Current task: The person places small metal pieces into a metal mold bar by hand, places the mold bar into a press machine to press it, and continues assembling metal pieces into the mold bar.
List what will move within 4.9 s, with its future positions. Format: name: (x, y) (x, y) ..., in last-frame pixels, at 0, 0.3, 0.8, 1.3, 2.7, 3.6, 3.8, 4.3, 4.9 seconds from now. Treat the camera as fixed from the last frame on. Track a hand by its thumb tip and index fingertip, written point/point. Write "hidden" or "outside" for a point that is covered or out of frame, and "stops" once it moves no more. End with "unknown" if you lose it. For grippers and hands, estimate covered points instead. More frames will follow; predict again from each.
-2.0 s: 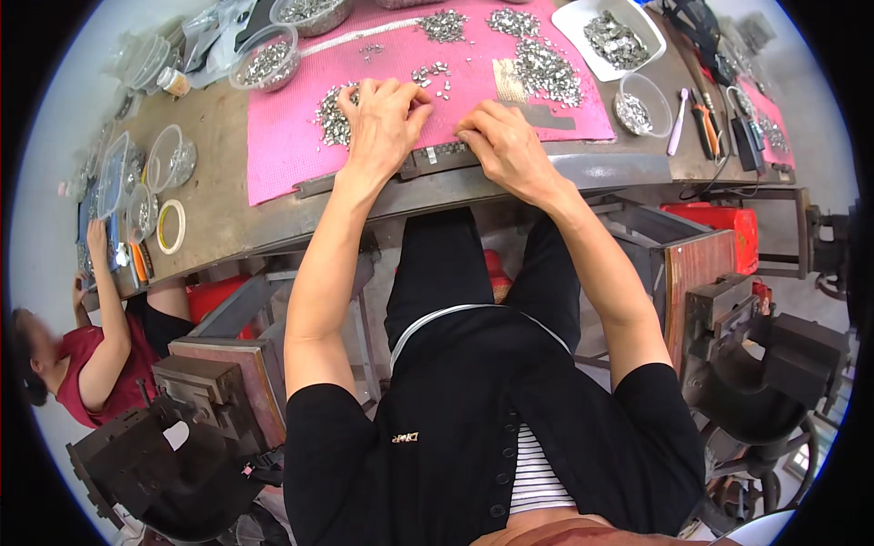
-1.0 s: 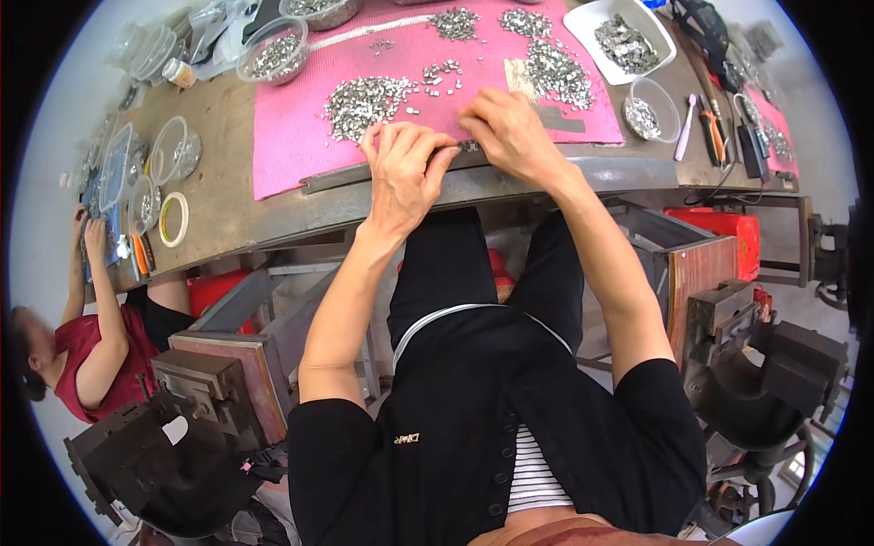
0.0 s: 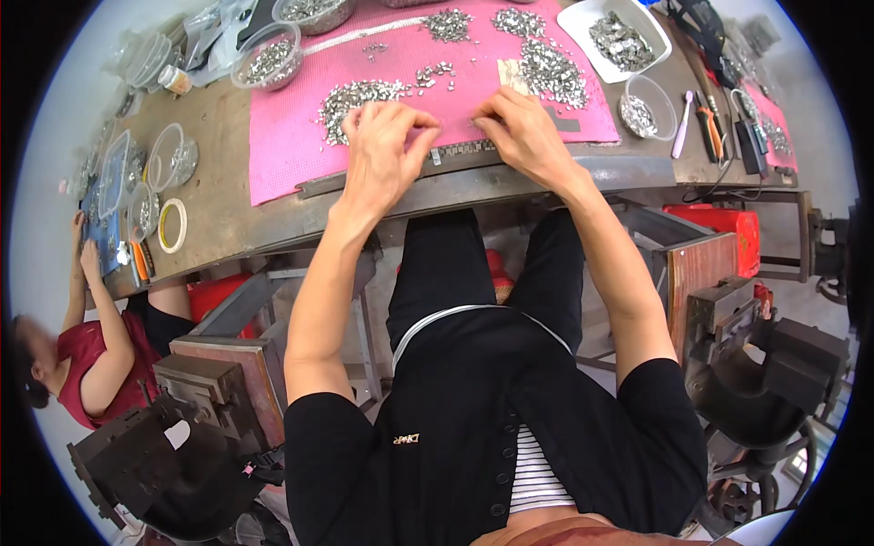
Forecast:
left hand: (432, 132)/(430, 122) (444, 157)/(437, 150) (425, 158)/(424, 148) (437, 166)/(433, 154) (466, 154)/(461, 146) (445, 158)/(441, 145) (443, 156)/(440, 146) (440, 154)/(440, 146) (448, 154)/(439, 142)
right hand: (475, 118)/(476, 113) (492, 145)/(490, 138) (497, 146)/(494, 137) (454, 158)/(451, 146) (517, 133)/(514, 122) (494, 148)/(493, 139) stops

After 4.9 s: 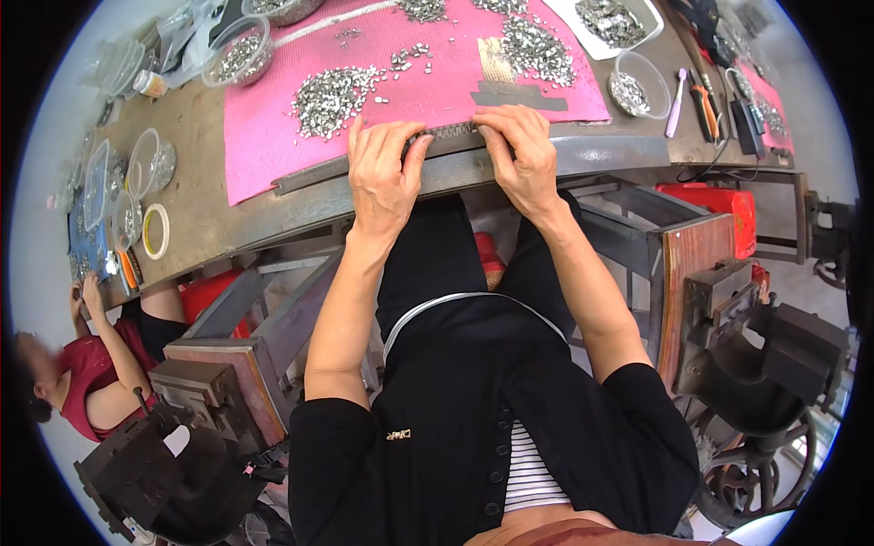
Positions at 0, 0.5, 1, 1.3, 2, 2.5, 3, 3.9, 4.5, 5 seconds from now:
long dark metal sliding strip: (336, 168) (336, 168) (336, 168) (336, 168) (336, 168) (336, 168) (336, 168) (317, 179) (440, 140) (439, 155)
left hand: (428, 138)/(418, 127) (421, 72)/(410, 41) (411, 83)/(407, 47) (411, 125)/(418, 99) (405, 81)/(402, 72) (461, 125)/(458, 118) (469, 131)/(467, 119) (311, 191)/(267, 158) (458, 149)/(453, 116) (462, 161)/(462, 122)
right hand: (481, 129)/(478, 120) (478, 124)/(476, 115) (442, 69)/(426, 41) (470, 93)/(453, 80) (442, 84)/(442, 78) (484, 126)/(483, 116) (493, 122)/(488, 111) (519, 106)/(523, 93) (513, 135)/(508, 124) (468, 25)/(468, 20)

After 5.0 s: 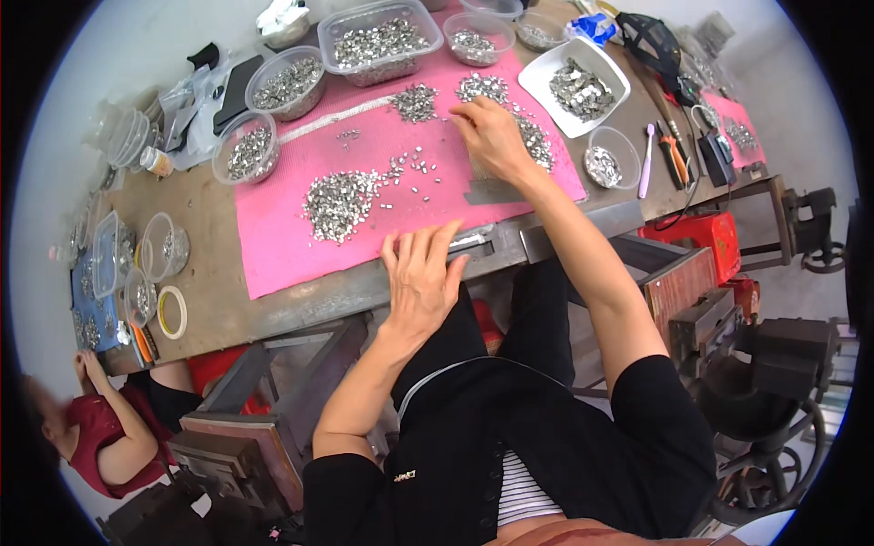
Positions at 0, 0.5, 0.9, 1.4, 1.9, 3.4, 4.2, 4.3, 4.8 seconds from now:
left hand: (460, 254)/(457, 221) (455, 141)/(451, 136) (452, 138)/(452, 133) (434, 149)/(431, 141) (456, 230)/(456, 223) (394, 113)/(389, 112) (414, 212)/(413, 205) (418, 215)/(414, 209) (411, 207)/(408, 203)
right hand: (455, 119)/(454, 113) (477, 135)/(481, 131) (486, 227)/(487, 221) (475, 230)/(476, 224) (495, 213)/(485, 205) (510, 101)/(509, 99) (466, 198)/(469, 190) (465, 199)/(466, 188) (484, 227)/(485, 220)

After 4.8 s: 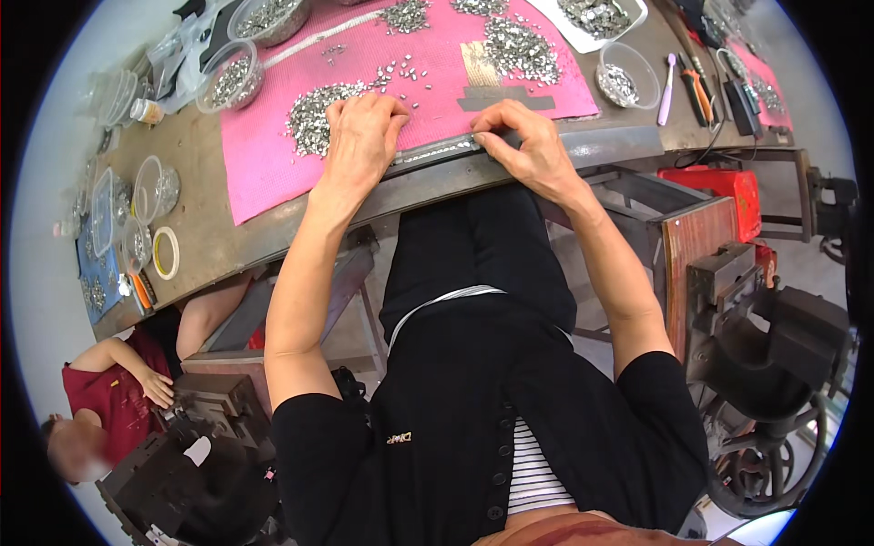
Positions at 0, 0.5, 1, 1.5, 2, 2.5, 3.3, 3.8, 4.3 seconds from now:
left hand: (403, 119)/(399, 114) (433, 135)/(431, 126) (448, 148)/(449, 140) (452, 70)/(452, 41) (471, 89)/(471, 59) (452, 94)/(450, 84) (451, 89)/(450, 81) (430, 101)/(430, 93) (445, 141)/(444, 135)
right hand: (481, 137)/(482, 129) (478, 148)/(481, 137) (479, 145)/(482, 129) (484, 149)/(487, 133) (500, 84)/(492, 67) (508, 98)/(498, 91) (484, 69)/(480, 62) (480, 67)/(482, 65) (489, 78)/(486, 71)

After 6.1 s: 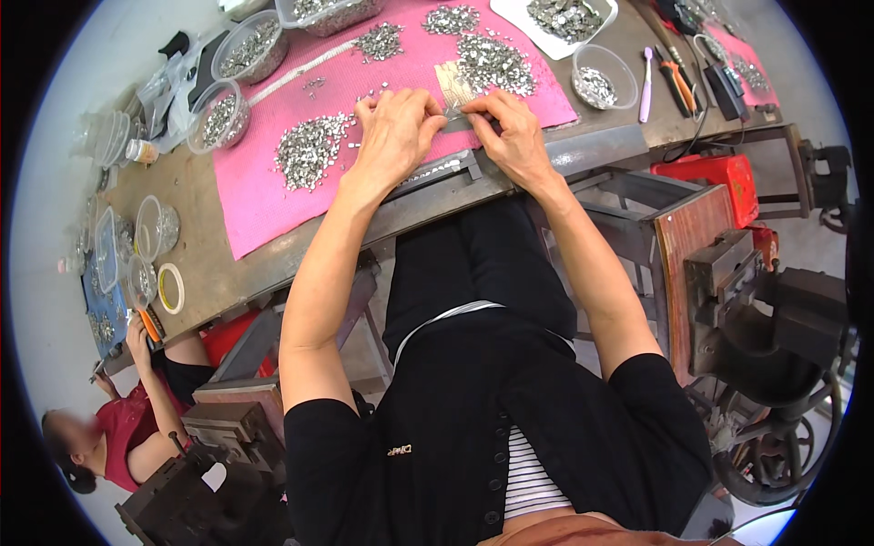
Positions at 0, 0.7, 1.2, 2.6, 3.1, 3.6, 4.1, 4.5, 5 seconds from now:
left hand: (439, 120)/(432, 115) (442, 121)/(438, 114) (419, 119)/(415, 115) (440, 173)/(434, 151) (416, 183)/(436, 154) (416, 181)/(413, 152) (422, 178)/(416, 151) (428, 180)/(425, 156) (308, 95)/(303, 90)
right hand: (473, 118)/(468, 111) (473, 114)/(468, 107) (460, 123)/(462, 113) (455, 122)/(460, 114) (466, 119)/(463, 113) (449, 159)/(448, 155) (453, 156)/(452, 151) (457, 165)/(454, 155) (348, 77)/(348, 74)

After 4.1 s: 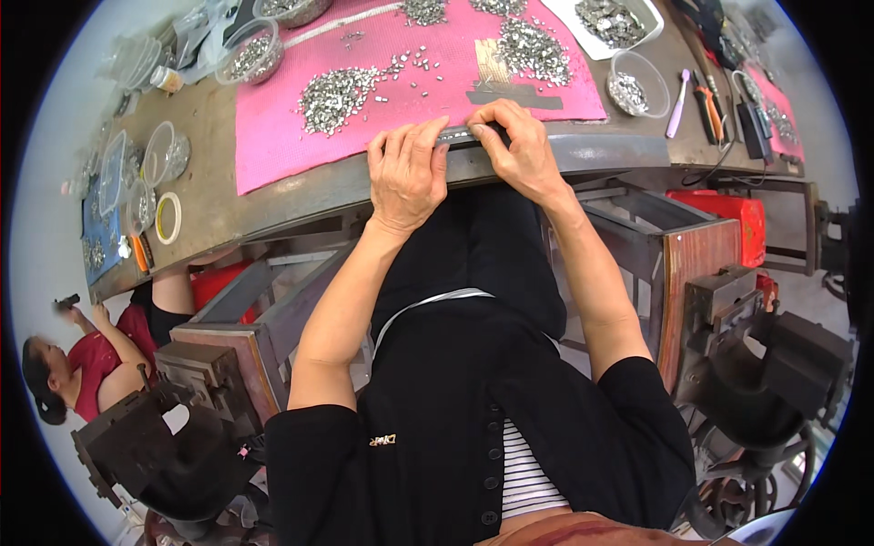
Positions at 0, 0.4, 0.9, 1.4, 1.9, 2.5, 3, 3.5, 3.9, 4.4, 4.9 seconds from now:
left hand: (442, 144)/(442, 115) (448, 147)/(451, 122) (345, 46)/(341, 42) (364, 58)/(360, 55) (391, 121)/(388, 115) (410, 138)/(408, 134) (412, 143)/(409, 137) (415, 157)/(407, 130) (415, 157)/(396, 120) (397, 130)/(390, 105) outside
right hand: (477, 129)/(478, 124) (480, 137)/(479, 127) (388, 35)/(388, 33) (374, 39)/(378, 33) (415, 90)/(415, 83) (428, 109)/(429, 104) (435, 110)/(440, 101) (436, 138)/(436, 129) (436, 143)/(437, 134) (446, 153)/(439, 135) (515, 111)/(509, 107)

